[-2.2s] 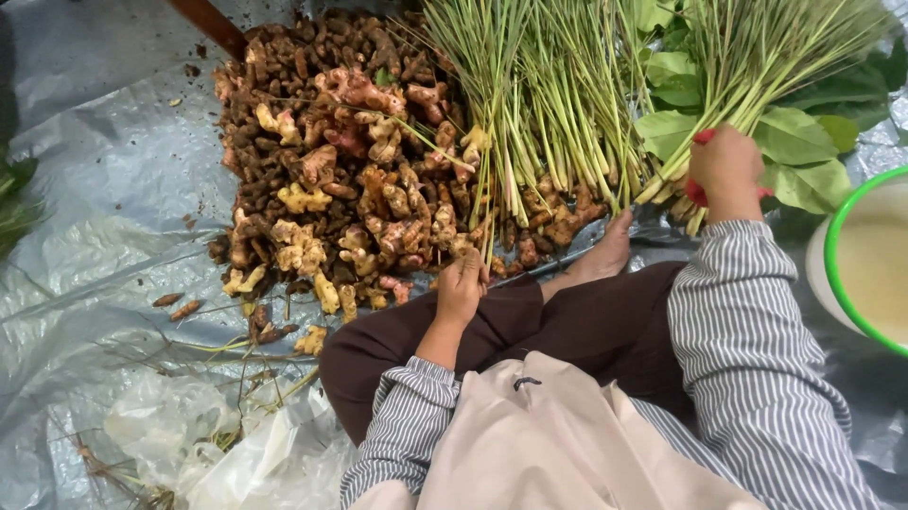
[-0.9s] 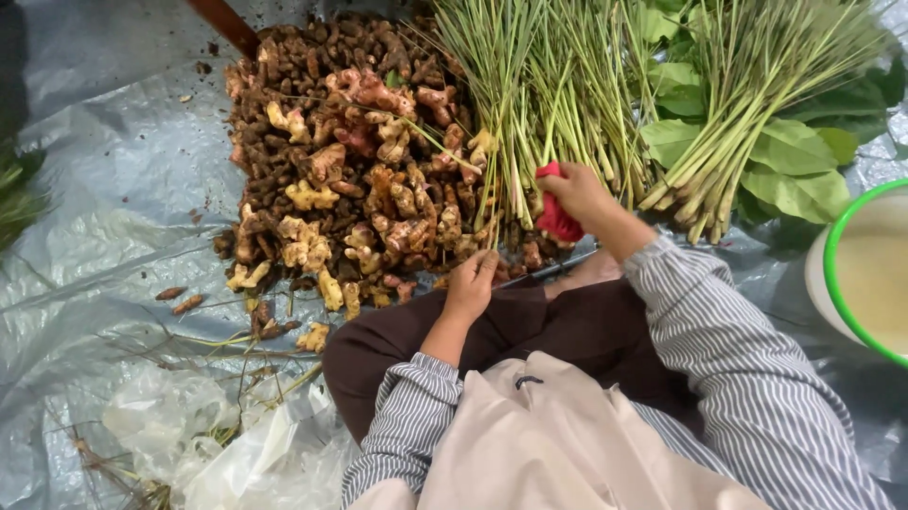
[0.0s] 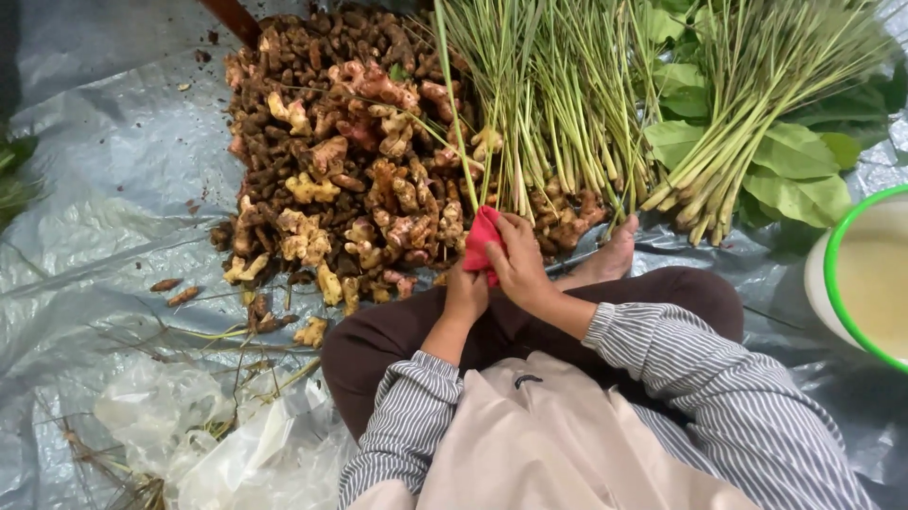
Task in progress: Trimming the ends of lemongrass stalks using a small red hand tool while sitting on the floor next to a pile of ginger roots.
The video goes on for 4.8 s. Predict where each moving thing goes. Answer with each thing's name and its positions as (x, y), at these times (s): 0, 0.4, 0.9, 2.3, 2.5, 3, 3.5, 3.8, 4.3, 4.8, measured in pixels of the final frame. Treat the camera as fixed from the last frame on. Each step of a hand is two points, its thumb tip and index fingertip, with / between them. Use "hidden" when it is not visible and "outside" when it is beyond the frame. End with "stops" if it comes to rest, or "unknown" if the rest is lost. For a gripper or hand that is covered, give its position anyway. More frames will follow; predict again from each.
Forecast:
red cloth: (481, 241) (488, 248) (555, 187) (492, 255) (493, 255) (494, 272) (493, 267) (489, 271) (490, 260) (515, 220)
lemongrass stalk with forked leaves: (455, 120) (512, 126) (576, 145) (514, 130) (487, 136) (367, 207) (343, 236) (364, 209) (490, 137) (528, 134)
left hand: (484, 269)/(491, 267) (488, 266)/(493, 267) (502, 265)/(492, 292) (478, 247)/(479, 278) (475, 247)/(487, 256) (455, 241)/(459, 235) (426, 244)/(438, 237) (454, 244)/(463, 235) (490, 265)/(497, 271) (508, 267)/(520, 287)
right hand: (486, 243)/(492, 216) (484, 235)/(503, 248) (550, 154)/(549, 167) (482, 251)/(492, 254) (485, 247)/(505, 251) (488, 268)/(492, 262) (489, 265)/(484, 258) (480, 255)/(487, 264) (484, 253)/(494, 252) (517, 202)/(539, 157)

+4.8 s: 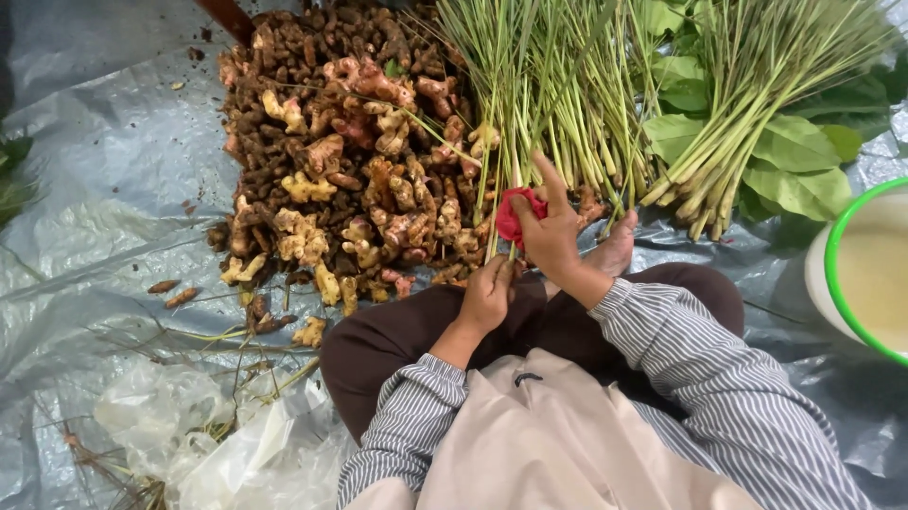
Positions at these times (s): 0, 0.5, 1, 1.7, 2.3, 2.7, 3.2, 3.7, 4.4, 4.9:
red cloth: (515, 214) (499, 202) (483, 234) (489, 236) (564, 208) (688, 156) hidden hidden (529, 248) (517, 238)
lemongrass stalk with forked leaves: (528, 127) (509, 126) (492, 124) (499, 125) (584, 147) (707, 120) (779, 104) hidden hidden hidden
pale green lemongrass stalk: hidden hidden hidden hidden hidden hidden hidden (599, 102) (536, 115) (398, 130)
left hand: (507, 261)/(520, 282) (491, 254)/(507, 278) (482, 251)/(498, 277) (483, 250)/(499, 276) (513, 259)/(519, 288) (526, 273)/(517, 290) (522, 271)/(516, 291) (520, 267)/(521, 286) (495, 246)/(507, 233) (472, 243)/(484, 228)
right hand: (516, 196)/(538, 150) (497, 214)/(487, 203) (483, 252)/(481, 248) (485, 247)/(486, 240) (541, 190)/(544, 180) (683, 133)/(683, 135) (805, 103)/(802, 104) (611, 163)/(623, 164) (516, 227)/(522, 222) (506, 235)/(511, 217)

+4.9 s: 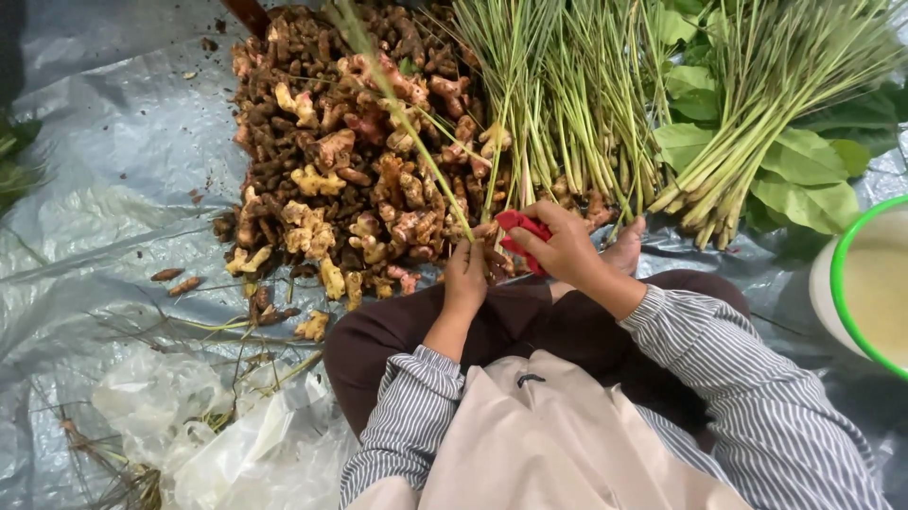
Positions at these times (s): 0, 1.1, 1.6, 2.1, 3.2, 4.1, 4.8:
red cloth: (522, 238) (551, 206) (527, 227) (552, 203) (506, 241) stops
pale green lemongrass stalk: (407, 127) (566, 153) (525, 139) (575, 155) (547, 141) stops
left hand: (478, 242)/(489, 228) (516, 264)/(529, 285) (487, 247)/(503, 261) (506, 252)/(514, 277) (493, 246)/(495, 273) (495, 246)/(501, 273) (492, 241)/(503, 270)
right hand: (512, 235)/(517, 217) (544, 190)/(545, 184) (510, 230)/(510, 215) (540, 185)/(545, 179) (496, 253)/(491, 237) (500, 250)/(491, 241) (497, 241)/(492, 230)

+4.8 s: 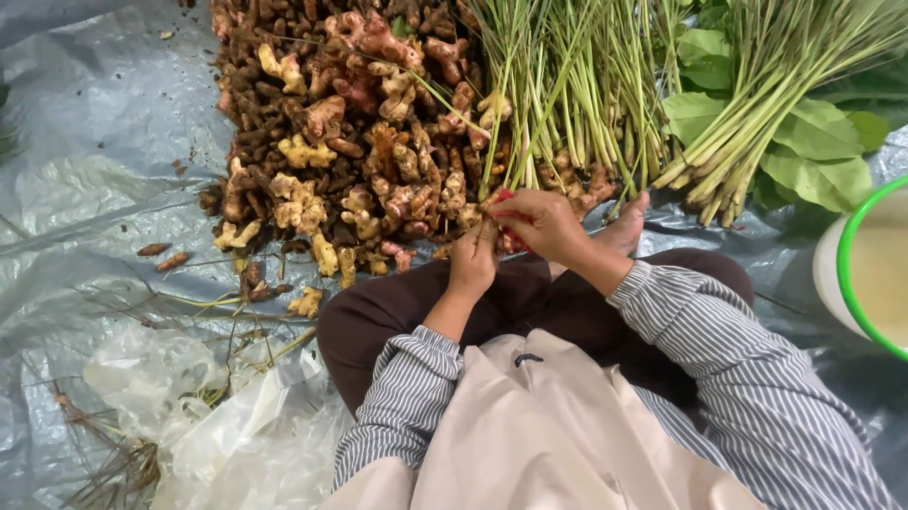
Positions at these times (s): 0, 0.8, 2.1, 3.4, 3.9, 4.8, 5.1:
red cloth: (508, 220) (525, 229) (510, 235) (726, 186) (623, 174) (576, 169) (526, 237)
pale green lemongrass stalk: (543, 116) (522, 113) (524, 113) (770, 113) hidden hidden hidden
long leafy lemongrass stalk: hidden hidden hidden hidden (610, 84) (566, 64) (532, 101)
left hand: (491, 220)/(503, 250) (490, 228)/(506, 250) (484, 223)/(503, 270) (495, 224)/(509, 261) (491, 256)/(500, 243) (500, 229)/(513, 236) (516, 233)/(513, 233)
right hand: (497, 220)/(492, 209) (509, 215)/(505, 200) (497, 227)/(493, 213) (731, 166)/(729, 156) (610, 157)/(609, 149) (574, 142)/(571, 144) (507, 215)/(509, 212)

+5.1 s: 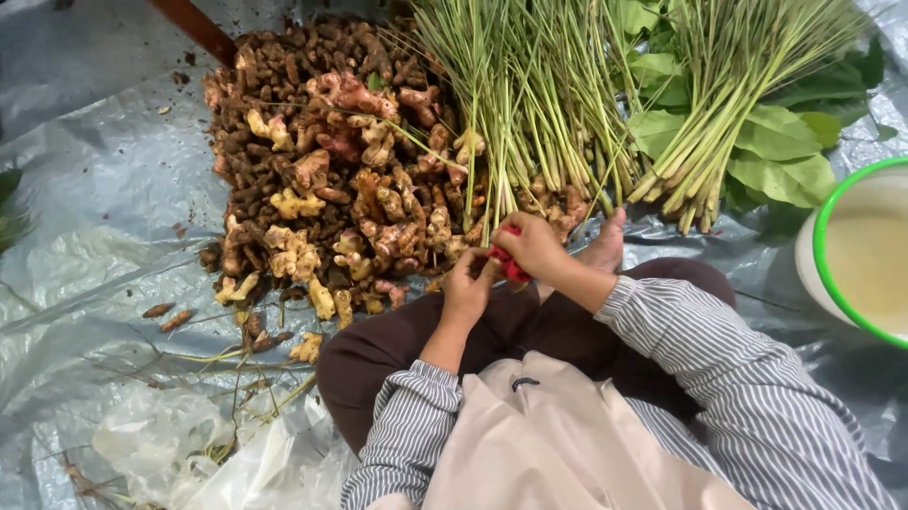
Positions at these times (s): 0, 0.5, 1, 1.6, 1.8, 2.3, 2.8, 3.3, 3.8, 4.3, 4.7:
red cloth: (509, 261) (492, 257) (542, 197) (522, 213) (545, 194) (486, 254) (532, 203) (505, 239) (486, 259) (470, 258) (483, 258)
long leafy lemongrass stalk: (501, 135) (499, 136) (546, 136) (544, 128) (574, 141) (491, 136) (560, 130) (492, 138) (452, 135) (340, 243) (321, 262)
left hand: (498, 258)/(497, 258) (494, 260)/(502, 263) (512, 277)/(524, 289) (500, 274)/(518, 278) (499, 271)/(511, 265) (472, 256)/(490, 269) (499, 264)/(499, 264) (480, 254)/(499, 271) (462, 259)/(481, 252) (433, 245)/(443, 242) (440, 250)/(454, 251)
right hand: (489, 241)/(491, 238) (486, 248)/(484, 230) (533, 171)/(534, 167) (510, 190)/(511, 179) (538, 166)/(538, 158) (476, 254)/(470, 244) (519, 184)/(518, 171) (492, 218)/(491, 206) (471, 260)/(465, 247) (470, 256)/(466, 246) (475, 258)/(487, 254)

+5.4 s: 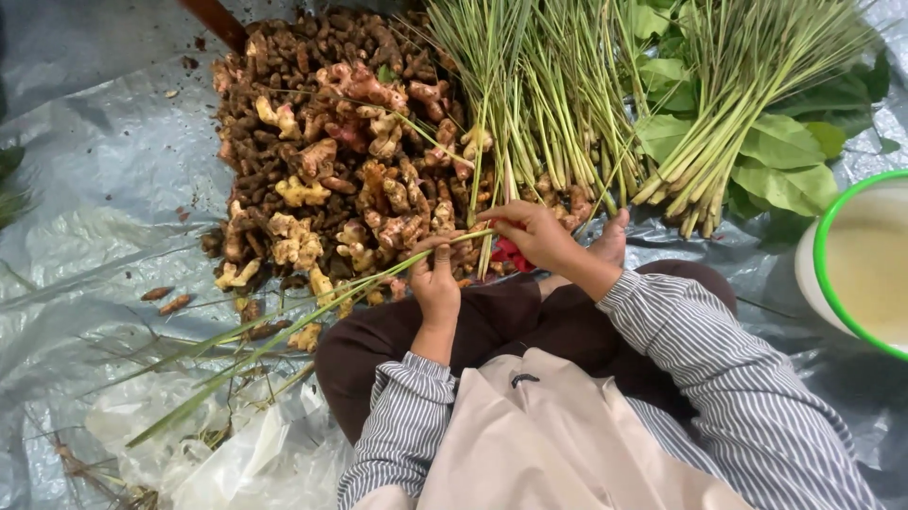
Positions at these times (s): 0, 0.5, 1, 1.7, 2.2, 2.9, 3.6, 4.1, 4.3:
red cloth: (511, 252) (506, 268) (576, 219) (654, 164) (693, 169) (632, 149) (507, 240) (529, 228) (515, 244)
long leafy lemongrass stalk: (340, 297) (307, 265) (310, 237) (714, 94) (732, 106) hidden hidden hidden hidden
thin lemongrass stalk: (480, 127) (480, 127) (480, 127) (480, 127) (498, 122) (529, 116) (555, 116) (556, 124) (519, 122)
left hand: (443, 243)/(450, 243) (460, 242)/(461, 242) (463, 244)/(463, 231) (495, 244)/(495, 230) (497, 233)/(494, 217) (491, 218)/(494, 215) (492, 222)/(494, 219) (497, 240)/(499, 234) (497, 235)/(493, 231)
right hand: (497, 229)/(485, 224) (482, 247)/(484, 248) (481, 262)/(494, 255) (693, 126)/(692, 131) (751, 163)/(750, 174) (660, 121)/(673, 118) (489, 213)/(485, 200) (513, 199)/(510, 189) (491, 227)/(489, 215)

